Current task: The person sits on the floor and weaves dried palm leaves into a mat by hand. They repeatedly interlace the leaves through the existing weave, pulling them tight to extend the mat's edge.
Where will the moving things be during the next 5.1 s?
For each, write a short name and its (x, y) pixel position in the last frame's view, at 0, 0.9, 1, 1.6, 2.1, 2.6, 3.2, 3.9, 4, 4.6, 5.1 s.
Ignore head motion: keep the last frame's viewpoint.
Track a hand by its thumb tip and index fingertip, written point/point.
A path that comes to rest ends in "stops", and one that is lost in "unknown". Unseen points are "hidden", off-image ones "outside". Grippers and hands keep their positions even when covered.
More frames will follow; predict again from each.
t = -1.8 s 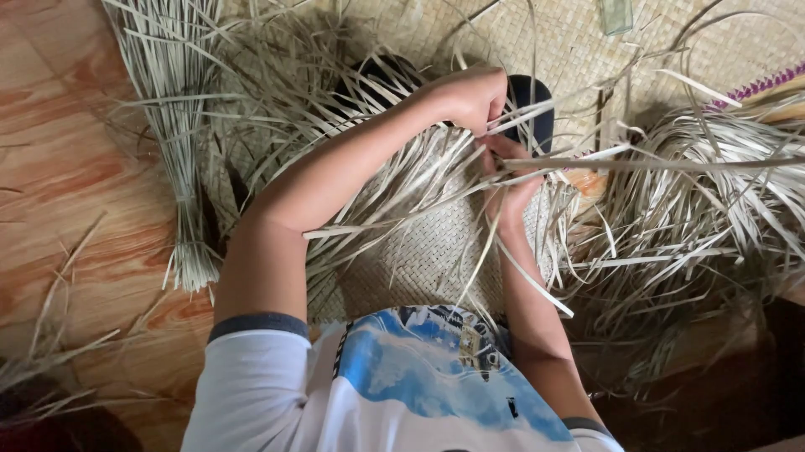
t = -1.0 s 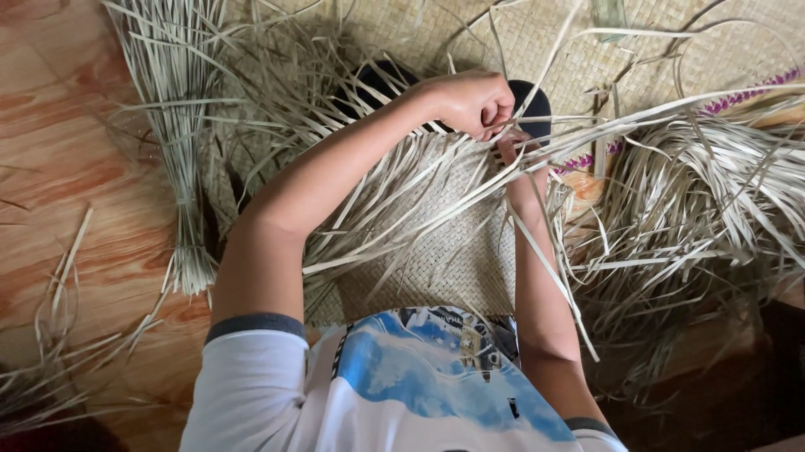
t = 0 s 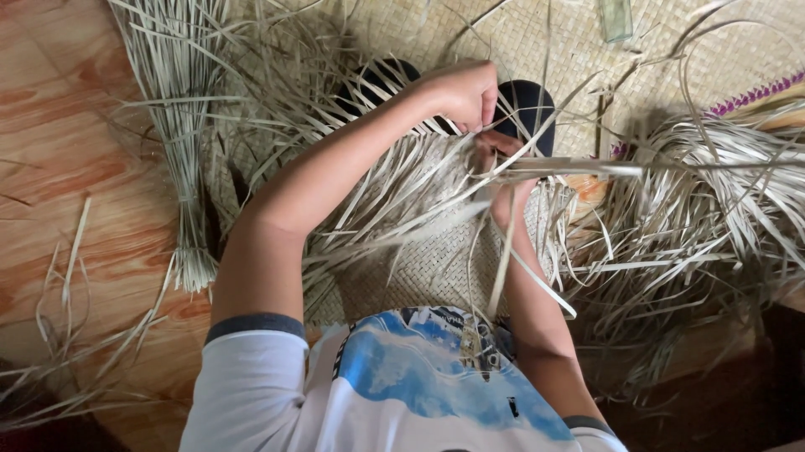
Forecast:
partly woven palm leaf mat: (421, 230) (421, 227) (422, 227) (440, 234) (454, 243) (458, 247) (466, 233) (453, 238) stops
left hand: (479, 132)/(488, 130) (489, 145)/(503, 141) (479, 154)/(504, 136) (509, 139)/(505, 145) (437, 249)/(444, 262) (535, 234)/(573, 197) (453, 274)/(469, 292) (508, 188)/(512, 196) (524, 187)/(515, 200) (530, 188)/(519, 192) (522, 189)/(514, 202)
right hand: (483, 148)/(481, 134) (487, 137)/(493, 135) (488, 140)/(496, 133) (492, 143)/(498, 141) (557, 120)/(557, 128) (565, 114)/(554, 114) (661, 88)/(614, 91) (533, 193)/(534, 193) stops

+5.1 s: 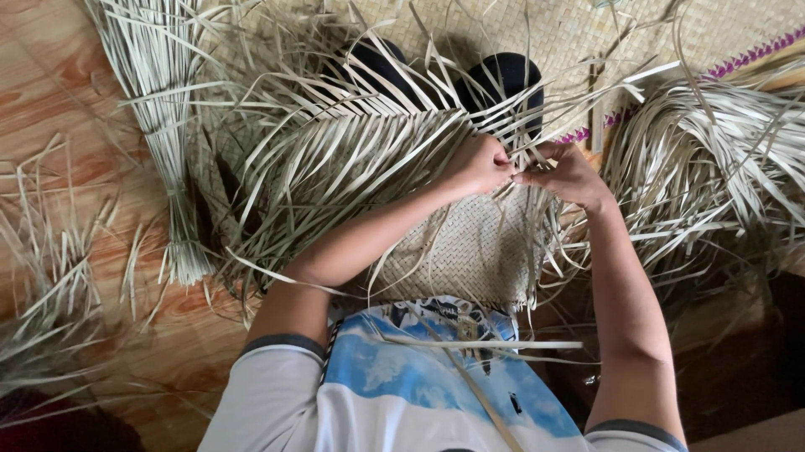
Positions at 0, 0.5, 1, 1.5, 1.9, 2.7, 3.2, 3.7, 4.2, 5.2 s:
partly woven palm leaf mat: (440, 223) (441, 223) (440, 222) (439, 226) (441, 225) (442, 221) (442, 232) (436, 218) (434, 208) (432, 207)
left hand: (509, 172)/(502, 186) (506, 171)/(503, 180) (513, 175)/(513, 179) (519, 176)/(522, 173) (515, 180)/(518, 183) (514, 172)/(548, 163) (523, 170)/(523, 174) (503, 150)/(500, 152) (510, 122)/(509, 130) (505, 134)/(498, 88)
right hand: (516, 180)/(520, 174) (517, 180)/(519, 164) (520, 182)/(520, 163) (527, 175)/(524, 165) (524, 176)/(524, 173) (521, 168)/(536, 182) (520, 175)/(535, 184) (511, 177)/(527, 177) (525, 155)/(593, 123) (494, 160)/(509, 138)

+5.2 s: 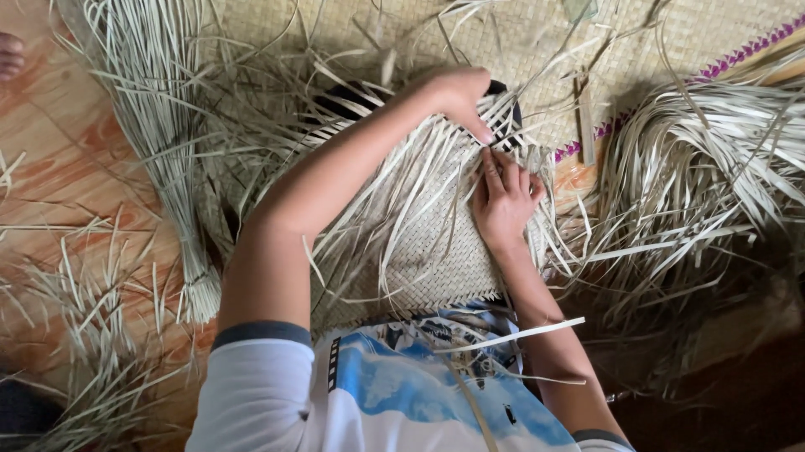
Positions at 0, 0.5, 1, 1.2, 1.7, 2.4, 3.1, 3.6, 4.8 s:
left hand: (481, 143)/(472, 99) (487, 162)/(491, 126) (490, 164)/(491, 138) (486, 165)/(495, 133) (488, 158)/(494, 142) (475, 158)/(498, 118) (470, 156)/(492, 124) (473, 160)/(490, 132) (469, 156)/(470, 134)
right hand: (475, 169)/(487, 146) (485, 173)/(496, 167) (486, 178)/(489, 177) (484, 177)/(484, 176) (491, 179)/(488, 176) (495, 170)/(496, 157) (481, 163)/(490, 157) (479, 175)/(483, 157) (476, 152)/(476, 148)

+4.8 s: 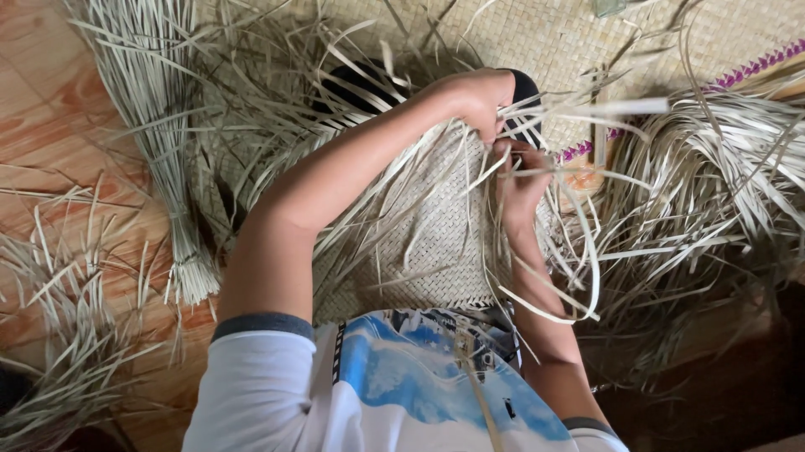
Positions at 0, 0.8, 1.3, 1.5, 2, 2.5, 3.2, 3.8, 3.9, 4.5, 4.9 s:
left hand: (488, 148)/(490, 124) (473, 142)/(495, 105) (482, 135)/(486, 133) (470, 131)/(478, 112) (469, 127)/(463, 123) (462, 125)/(454, 107) (464, 126)/(468, 124) (455, 111)/(466, 115) (456, 111)/(464, 114) (469, 117)/(466, 112) (473, 194)/(493, 140)
right hand: (496, 145)/(496, 140) (496, 144)/(501, 144) (483, 139)/(490, 133) (487, 145)/(493, 132) (485, 139)/(490, 133) (472, 136)/(476, 128) (479, 121)/(481, 120) (479, 130)/(470, 118) (471, 125)/(469, 123) (472, 119)/(475, 111) (478, 116)/(489, 106)

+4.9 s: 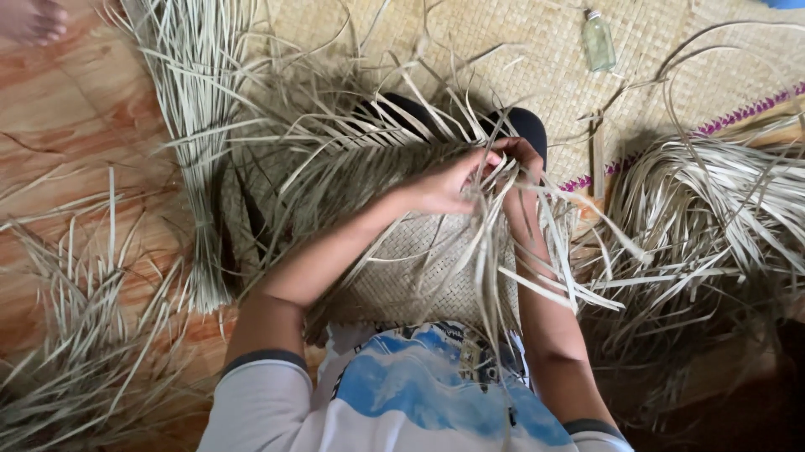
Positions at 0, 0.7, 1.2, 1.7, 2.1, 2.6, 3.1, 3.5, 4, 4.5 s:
partly woven palm leaf mat: (425, 239) (438, 258) (444, 257) (453, 257) (445, 255) (435, 259) (434, 266) (418, 261) stops
left hand: (480, 215)/(499, 169) (512, 225)/(517, 191) (472, 237)/(473, 246) (441, 204)/(457, 178) (379, 265)/(449, 283) (480, 303)/(518, 279) (372, 337)/(407, 366) (379, 224)/(386, 233) (456, 154)/(489, 141) (462, 155)/(471, 166)
right hand: (485, 151)/(494, 143) (524, 155)/(517, 143) (542, 137)/(533, 129) (582, 130)/(590, 141) (656, 89)/(621, 100) (592, 139)/(606, 191) (624, 125)/(758, 109) (453, 192)/(465, 163) (462, 178)/(461, 172) (476, 178)/(470, 176)

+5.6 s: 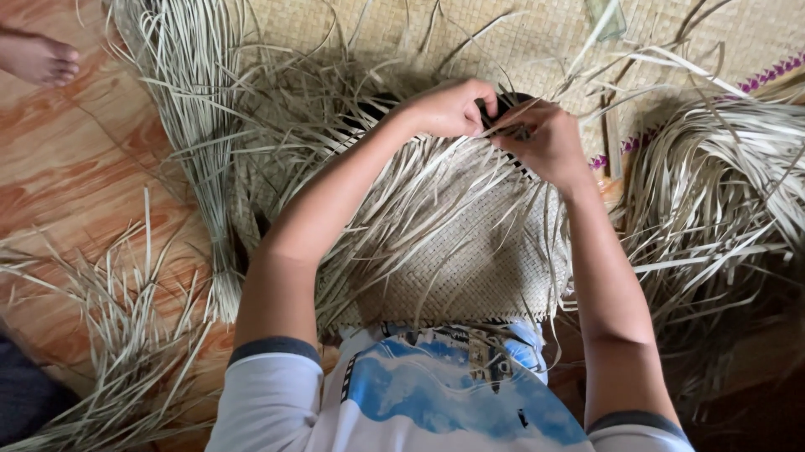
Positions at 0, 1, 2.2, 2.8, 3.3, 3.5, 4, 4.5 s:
left hand: (479, 134)/(491, 123) (447, 70)/(449, 70) (486, 140)/(504, 118) (485, 146)/(507, 110) (530, 130)/(527, 129) (525, 189)/(522, 191) (502, 186)/(509, 188) (504, 182)/(513, 184)
right hand: (494, 141)/(493, 129) (485, 134)/(487, 128) (494, 149)/(503, 138) (501, 138)/(503, 137) (606, 169)/(607, 172) (533, 172)/(549, 145) (519, 188)/(520, 181) (526, 185)/(532, 164)

